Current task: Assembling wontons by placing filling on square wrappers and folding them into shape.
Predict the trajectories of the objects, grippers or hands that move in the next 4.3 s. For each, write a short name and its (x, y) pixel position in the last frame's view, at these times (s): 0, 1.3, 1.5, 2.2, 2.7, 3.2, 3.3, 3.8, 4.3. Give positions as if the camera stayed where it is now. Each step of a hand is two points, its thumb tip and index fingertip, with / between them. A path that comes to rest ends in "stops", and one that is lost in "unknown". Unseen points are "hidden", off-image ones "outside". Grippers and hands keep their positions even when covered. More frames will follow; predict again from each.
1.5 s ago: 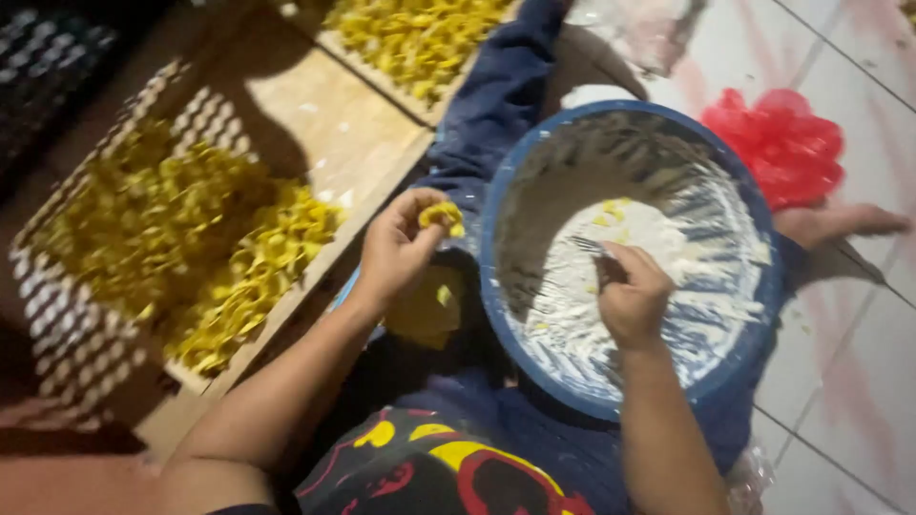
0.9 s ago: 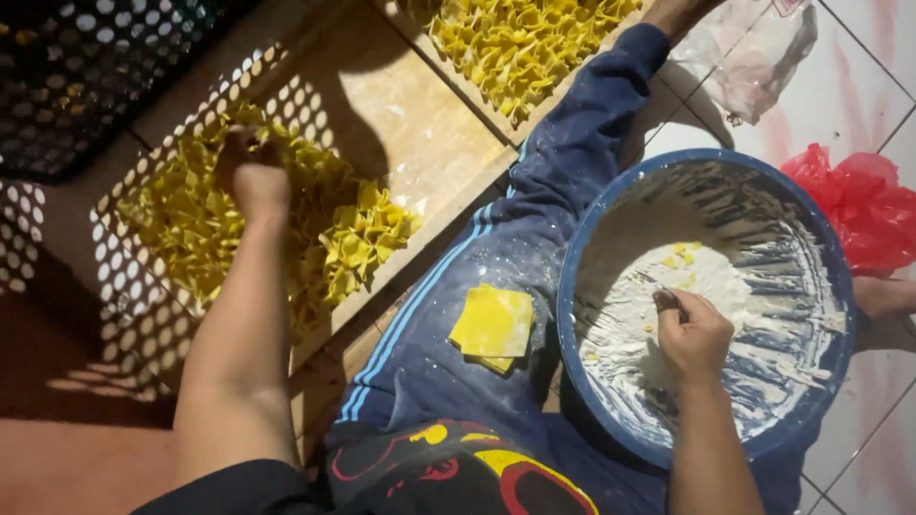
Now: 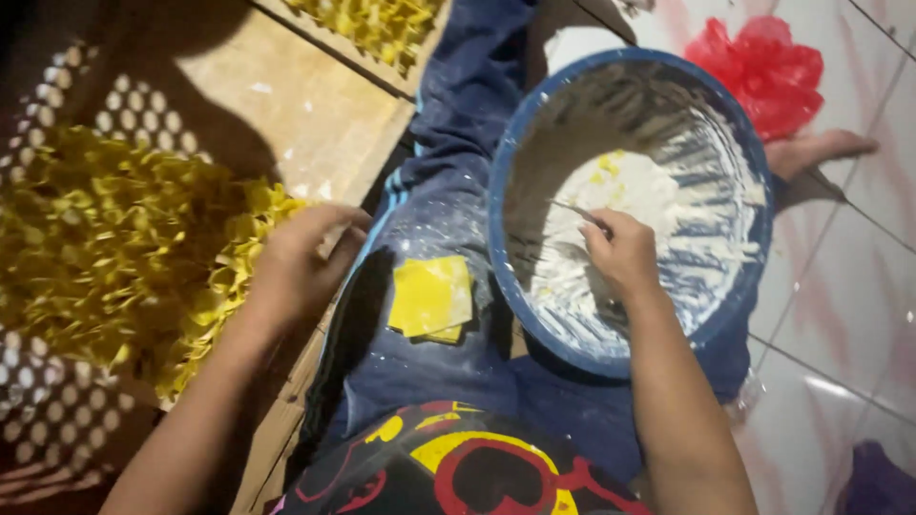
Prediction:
metal fork: (584, 215) (558, 223) (563, 232) (554, 280) (572, 274) (553, 297) (535, 299) (579, 266) (560, 262)
yellow wonton wrapper: (431, 295) (427, 213) (480, 210) (525, 246) (516, 270) (526, 275) (519, 273) (529, 271) (543, 260)
left hand: (361, 237)/(368, 221) (408, 190)/(411, 209) (466, 186)/(470, 185) (494, 203)/(527, 222) (507, 226)/(530, 234) (524, 277)/(528, 256) (526, 278)/(531, 259) (520, 272)/(521, 254) (525, 282)/(549, 249)
right hand: (585, 229)/(587, 221) (572, 241)/(564, 233) (574, 254)/(569, 236) (544, 270)/(546, 259) (553, 264)/(549, 262) (522, 293)/(534, 271) (527, 281)/(524, 271) (546, 274)/(546, 265) (534, 269)/(542, 264)

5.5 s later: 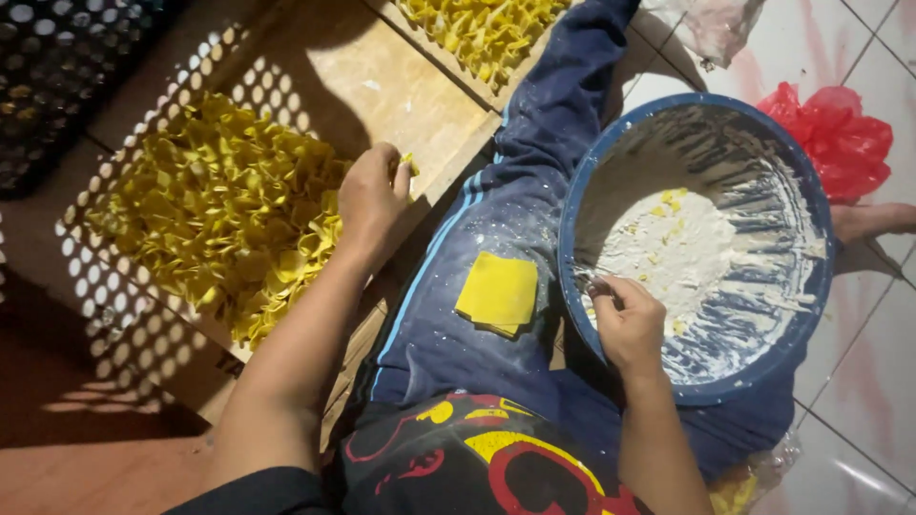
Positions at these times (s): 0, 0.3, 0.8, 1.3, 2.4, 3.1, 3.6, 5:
metal fork: (595, 283) (598, 281) (633, 259) (610, 252) (641, 293) (653, 283) (607, 292) (627, 268)
yellow wonton wrapper: (408, 164) (414, 182) hidden hidden hidden hidden hidden hidden
yellow wonton wrapper: (498, 290) (498, 290) (539, 261) (565, 265) (628, 241) (646, 276) (638, 273) (539, 224)
left hand: (411, 171)/(399, 165) (411, 187)/(406, 191) (530, 307)/(533, 294) (524, 281)/(523, 274) (565, 199)/(588, 215) (595, 265)/(601, 257) (594, 284)/(595, 262) (519, 246)/(519, 223)
right hand: (593, 292)/(590, 284) (600, 287)/(594, 280) (651, 280)/(642, 271) (626, 265)/(618, 267) (624, 293)/(648, 267) (635, 271)/(634, 269) (614, 275)/(612, 268) (626, 281)/(624, 267)

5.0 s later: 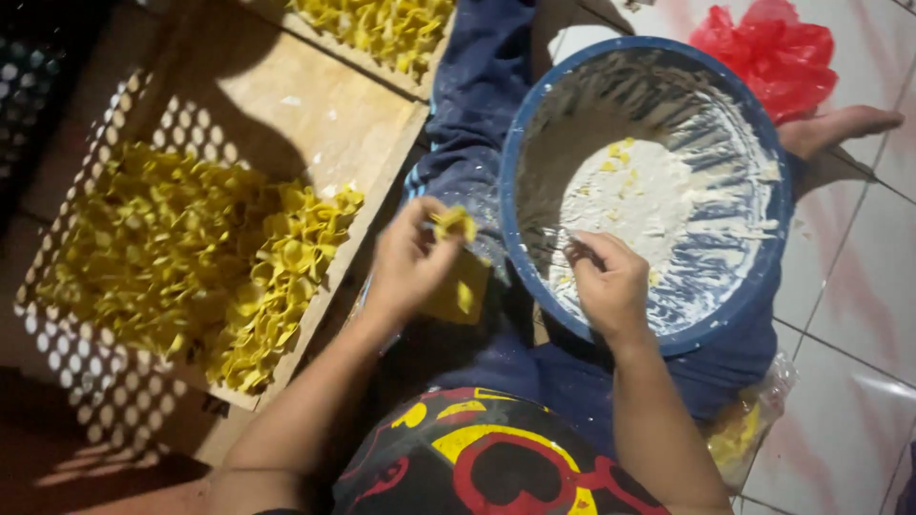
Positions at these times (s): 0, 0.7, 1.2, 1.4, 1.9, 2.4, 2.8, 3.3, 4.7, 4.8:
metal fork: (571, 240) (573, 236) (585, 216) (569, 217) (570, 215) (567, 212) (571, 205) (539, 211) (583, 231) (560, 232)
yellow wonton wrapper: (452, 223) (335, 187) hidden hidden hidden hidden hidden hidden hidden hidden
yellow wonton wrapper: (457, 289) (457, 289) (457, 289) (457, 289) (457, 289) (471, 273) (483, 256) (549, 234) (559, 189) (593, 201)
left hand: (458, 243)/(451, 221) (338, 189)/(322, 180) (476, 314)/(466, 309) (476, 312)/(464, 315) (465, 309)/(466, 304) (463, 308)/(463, 299) (441, 262)/(443, 265) (513, 242)/(511, 242) (487, 166)/(504, 171) (512, 168)/(542, 171)
right hand: (573, 253)/(568, 239) (574, 250)/(571, 238) (600, 230)/(601, 233) (588, 230)/(587, 235) (590, 231)/(579, 226) (589, 229)/(577, 223) (585, 226)/(577, 217) (520, 245)/(533, 214) (594, 252)/(587, 238) (577, 252)/(570, 244)

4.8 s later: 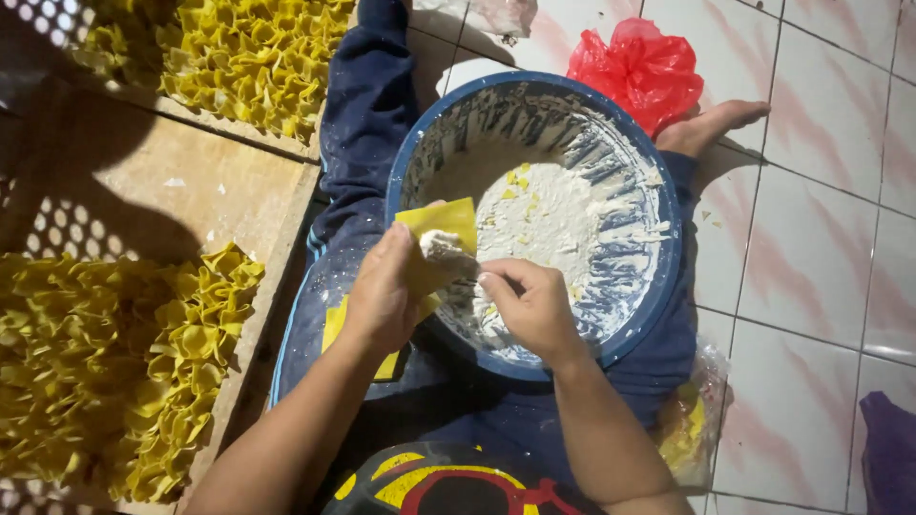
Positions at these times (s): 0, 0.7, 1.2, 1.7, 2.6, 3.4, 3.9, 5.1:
metal fork: (465, 263) (478, 284) (524, 278) (508, 304) (515, 265) (525, 254) (496, 260) (491, 249)
yellow wonton wrapper: (438, 242) (454, 264) (469, 263) (472, 280) (481, 265) (398, 247) (184, 226) hidden
yellow wonton wrapper: (426, 305) (426, 305) (426, 305) (426, 305) (426, 305) (426, 305) (426, 305) (415, 266)
left hand: (397, 217)/(431, 212) (422, 230)/(449, 246) (449, 252)/(470, 246) (471, 279)/(472, 258) (476, 269)/(478, 247) (400, 263)/(399, 234) (182, 225)/(170, 215) (438, 300)/(432, 291)
right hand: (485, 279)/(477, 272) (477, 271)/(467, 266) (483, 265)/(488, 258) (472, 281)/(472, 271) (472, 286)/(486, 256) (505, 259)/(504, 250) (497, 265)/(495, 257) (513, 266)/(503, 260)

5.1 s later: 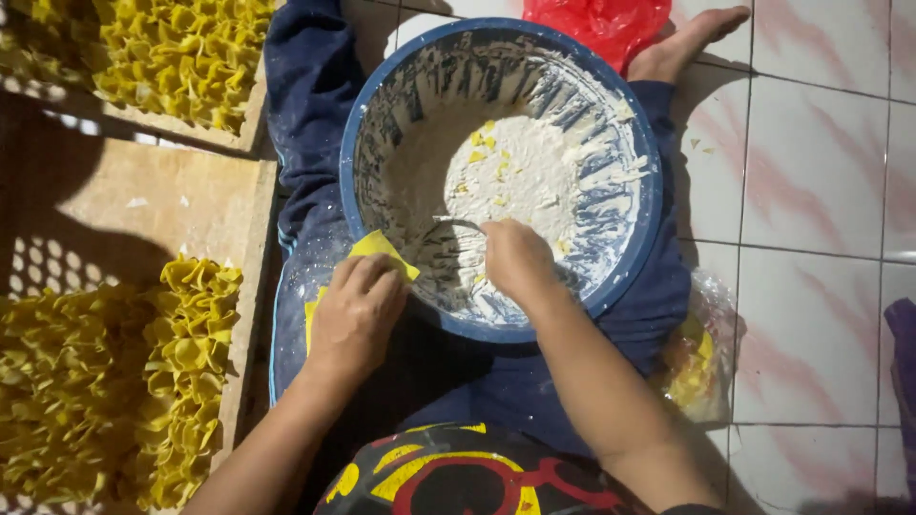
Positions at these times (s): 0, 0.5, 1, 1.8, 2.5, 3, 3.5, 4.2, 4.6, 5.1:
metal fork: (467, 225) (453, 210) (449, 228) (442, 220) (457, 227) (448, 243) (451, 261) (433, 250) (451, 250) (459, 249)
yellow wonton wrapper: (382, 256) (369, 263) (341, 245) (342, 245) (337, 232) (335, 240) (334, 241) (378, 252) (355, 242) (365, 250)
left hand: (411, 286)/(403, 279) (357, 267)/(367, 263) (318, 235)/(322, 249) (312, 241)/(327, 240) (286, 226)/(317, 231) (284, 236)/(313, 231) (282, 238)/(311, 231) (332, 235)/(363, 234) (305, 241)/(341, 235) (317, 237)/(357, 224)
right hand: (492, 238)/(482, 234) (476, 222)/(477, 226) (475, 236)/(467, 240) (472, 240)/(456, 229) (479, 236)/(467, 233) (464, 247)/(459, 255) (454, 271)/(449, 273) (453, 269)/(441, 249) (473, 268)/(464, 257) (465, 284)/(469, 254)

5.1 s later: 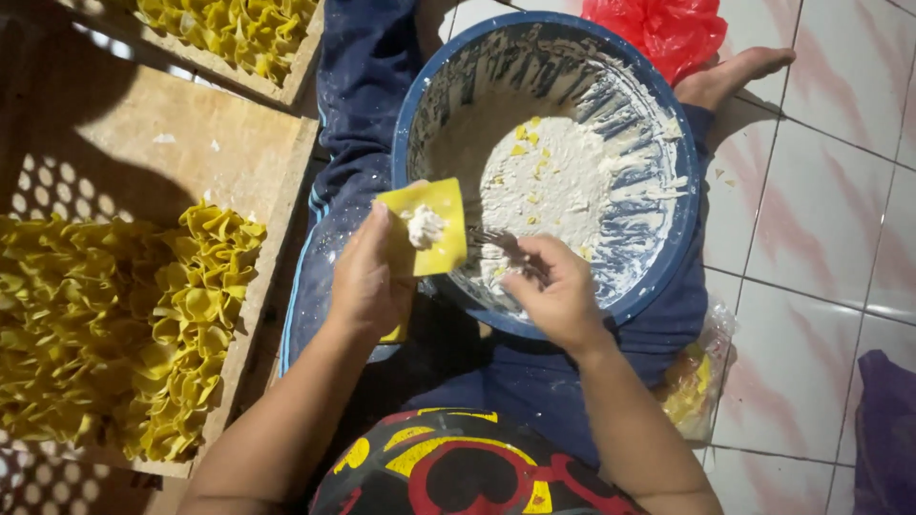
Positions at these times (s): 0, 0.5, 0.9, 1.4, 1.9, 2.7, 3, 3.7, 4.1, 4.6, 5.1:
metal fork: (504, 243) (478, 287) (524, 279) (503, 295) (542, 253) (498, 263) (510, 245) (498, 253) (516, 238) (510, 231) (494, 215)
yellow wonton wrapper: (422, 227) (477, 261) (476, 271) (484, 265) (488, 267) (489, 265) (391, 231) (185, 221) hidden hidden hidden
left hand: (372, 205)/(410, 199) (455, 245)/(478, 257) (472, 257)/(486, 252) (485, 274)/(489, 258) (490, 268)/(487, 250) (493, 285)/(500, 256) (403, 234)/(395, 222) (183, 230)/(173, 219) (330, 302)/(345, 288) (413, 335)/(407, 325) (414, 332)/(409, 326)
right hand: (503, 279)/(513, 250) (482, 280)/(481, 245) (497, 269)/(494, 256) (490, 278)/(484, 260) (505, 263)/(504, 254) (502, 268)/(492, 259) (507, 257)/(502, 248) (500, 264)/(491, 255) (542, 250)/(535, 246) (533, 239)/(536, 243) (511, 224)/(500, 220)

